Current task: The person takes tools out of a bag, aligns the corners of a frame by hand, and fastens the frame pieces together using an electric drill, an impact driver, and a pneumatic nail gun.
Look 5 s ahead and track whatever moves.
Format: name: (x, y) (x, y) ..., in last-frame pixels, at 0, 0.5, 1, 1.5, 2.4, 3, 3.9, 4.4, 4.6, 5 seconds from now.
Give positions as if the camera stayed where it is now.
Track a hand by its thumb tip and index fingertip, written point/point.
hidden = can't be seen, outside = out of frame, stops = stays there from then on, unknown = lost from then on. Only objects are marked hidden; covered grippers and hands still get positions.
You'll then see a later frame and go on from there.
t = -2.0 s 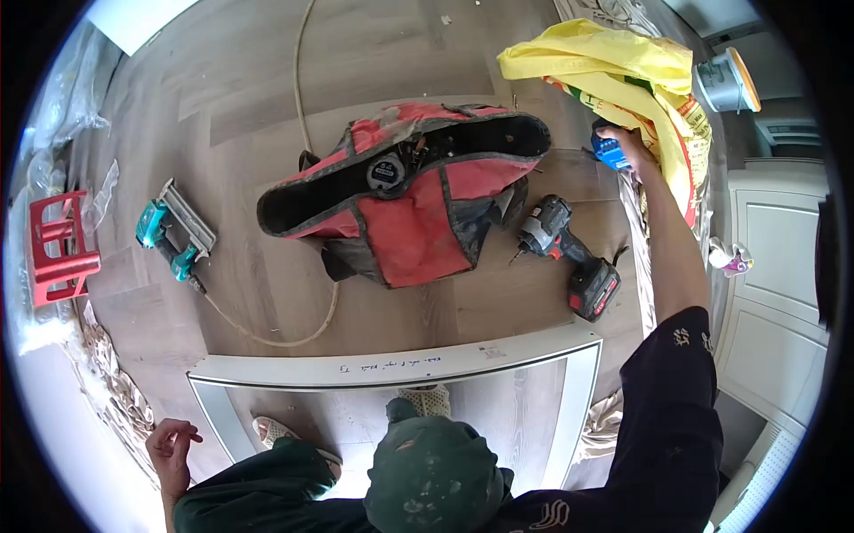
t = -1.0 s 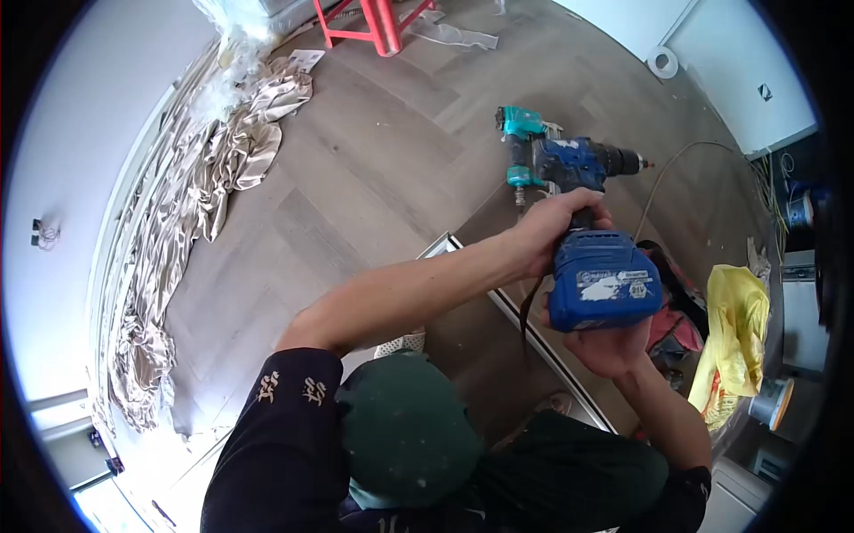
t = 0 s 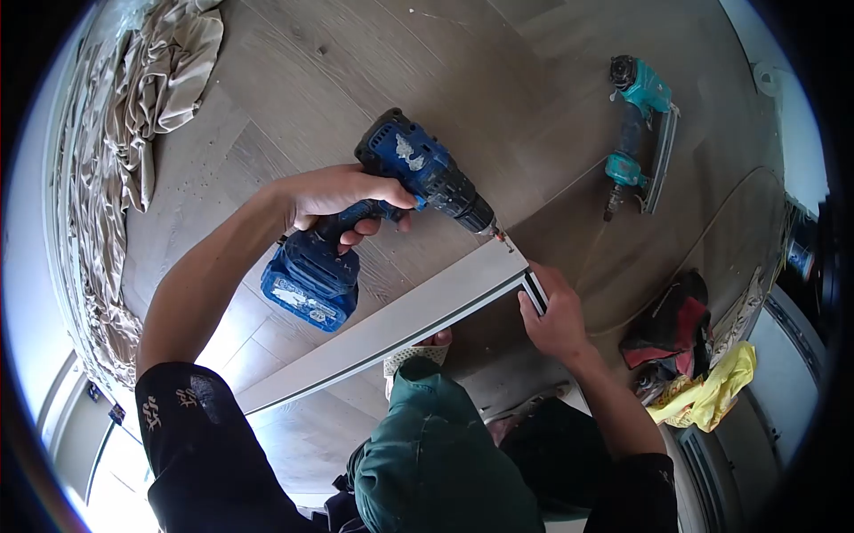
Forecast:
blue cordless drill: (371, 207) (387, 173) (396, 183) (396, 189) (400, 188) (390, 174) (288, 132) stops
yellow printed sack: (707, 393) (707, 393) (707, 393) (707, 393) (707, 393) (707, 393) (707, 393) (682, 435) (703, 401) (703, 401)
left hand: (416, 196)/(398, 225) (435, 176)/(407, 200) (429, 185)/(402, 208) (430, 191)/(404, 212) (434, 195)/(408, 215) (413, 168)/(385, 194) (244, 150)/(242, 128) (611, 360)/(612, 313) (633, 414)/(644, 376) (597, 422)/(600, 385)

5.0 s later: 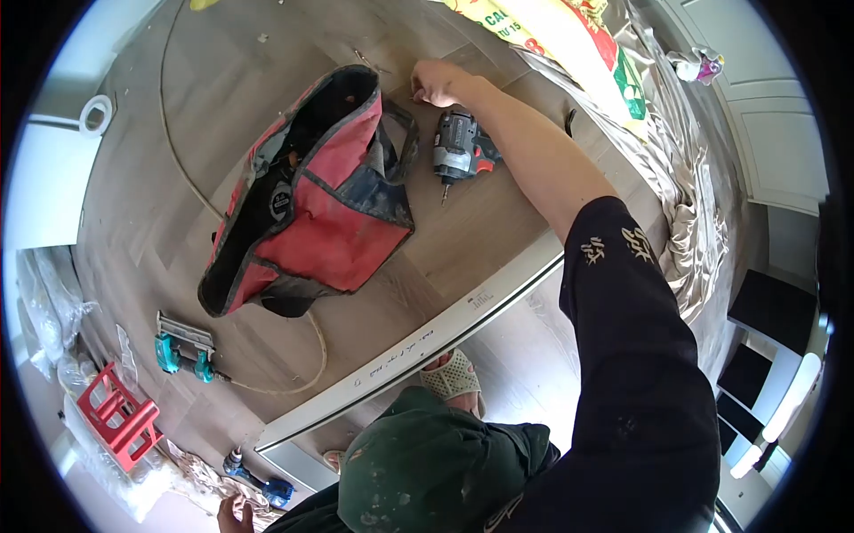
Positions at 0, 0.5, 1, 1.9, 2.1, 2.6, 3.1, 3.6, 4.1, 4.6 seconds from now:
gray and black impact driver: (478, 151) (478, 151) (478, 151) (478, 151) (478, 151) (478, 151) (495, 156) (453, 185) outside outside
small bunch of screws: (415, 99) hidden hidden hidden (381, 292) (367, 310) (367, 310) (367, 310) hidden hidden
left hand: (245, 504)/(237, 494) (249, 508)/(243, 498) (251, 502)/(251, 496) (274, 502)/(278, 496) (295, 499)/(293, 493) (276, 494)/(272, 484) (285, 501)/(282, 491) (276, 511)/(275, 498) (243, 524)/(215, 488) outside/(239, 510)
right hand: (415, 94)/(413, 86) (376, 58)/(376, 50) (356, 70)/(353, 64) (414, 131)/(411, 126) (381, 289)/(378, 287) (378, 250)/(369, 243) (484, 116)/(494, 117) (427, 126)/(428, 135) outside (215, 517)/(202, 510)

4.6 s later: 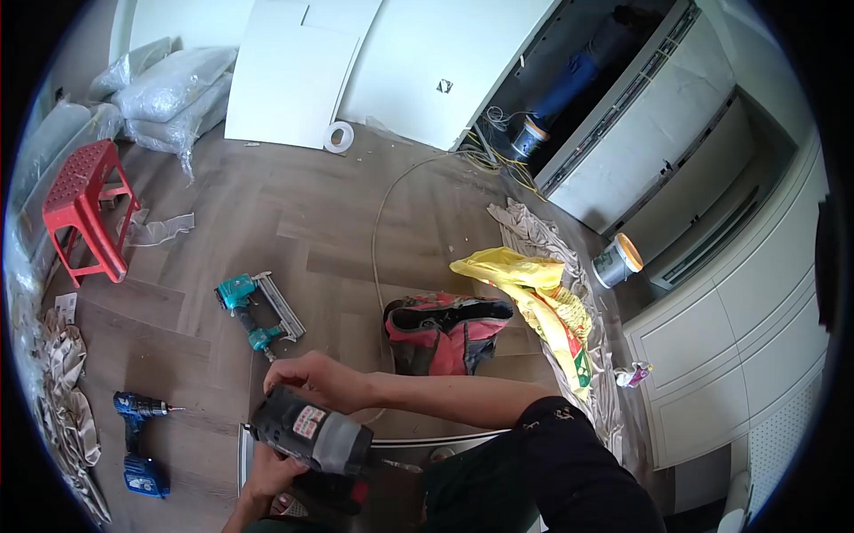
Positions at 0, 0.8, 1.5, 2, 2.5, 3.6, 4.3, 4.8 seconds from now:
gray and black impact driver: (318, 446) (249, 475) (220, 473) (164, 452) (165, 448) (179, 438) (187, 441) (189, 445)
metal screw: hidden hidden (266, 427) (202, 399) (202, 421) (220, 420) (224, 421) (226, 422)
left hand: (308, 456)/(303, 424) (268, 481)/(272, 474) (239, 475)/(240, 470) (169, 447)/(184, 446) (173, 431)/(185, 442) (192, 425)/(198, 437) (199, 428)/(204, 441) (202, 431)/(207, 442)
right hand: (284, 400)/(264, 382) (317, 420)/(309, 419) (275, 428)/(263, 425) (210, 416)/(198, 401) (275, 442)/(264, 425) stops

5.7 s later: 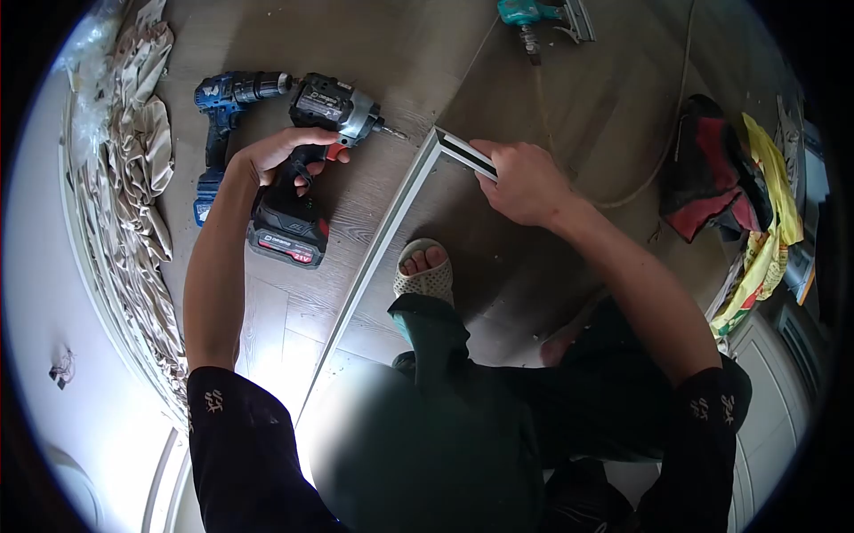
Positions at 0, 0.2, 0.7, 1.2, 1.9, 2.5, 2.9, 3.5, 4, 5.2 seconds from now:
blue cordless drill: (222, 131) (222, 131) (222, 131) (222, 131) (222, 131) (222, 131) (224, 139) outside (664, 131) (643, 91)
gray and black impact driver: (307, 163) (301, 182) (293, 185) (297, 176) outside (234, 10) stops
left hand: (336, 136)/(339, 152) (331, 153)/(332, 170) (322, 164)/(309, 168) (302, 182)/(291, 160) outside (246, 168)/(208, 157) (230, 162)/(223, 155) (514, 89)/outside unknown
right hand: (480, 174)/(472, 148) (483, 178)/(476, 149) (532, 207)/(528, 168) (627, 206)/(625, 171) (638, 245)/(637, 228) outside (565, 17)/outside outside (654, 145)/(646, 124) (625, 107)/(616, 82)

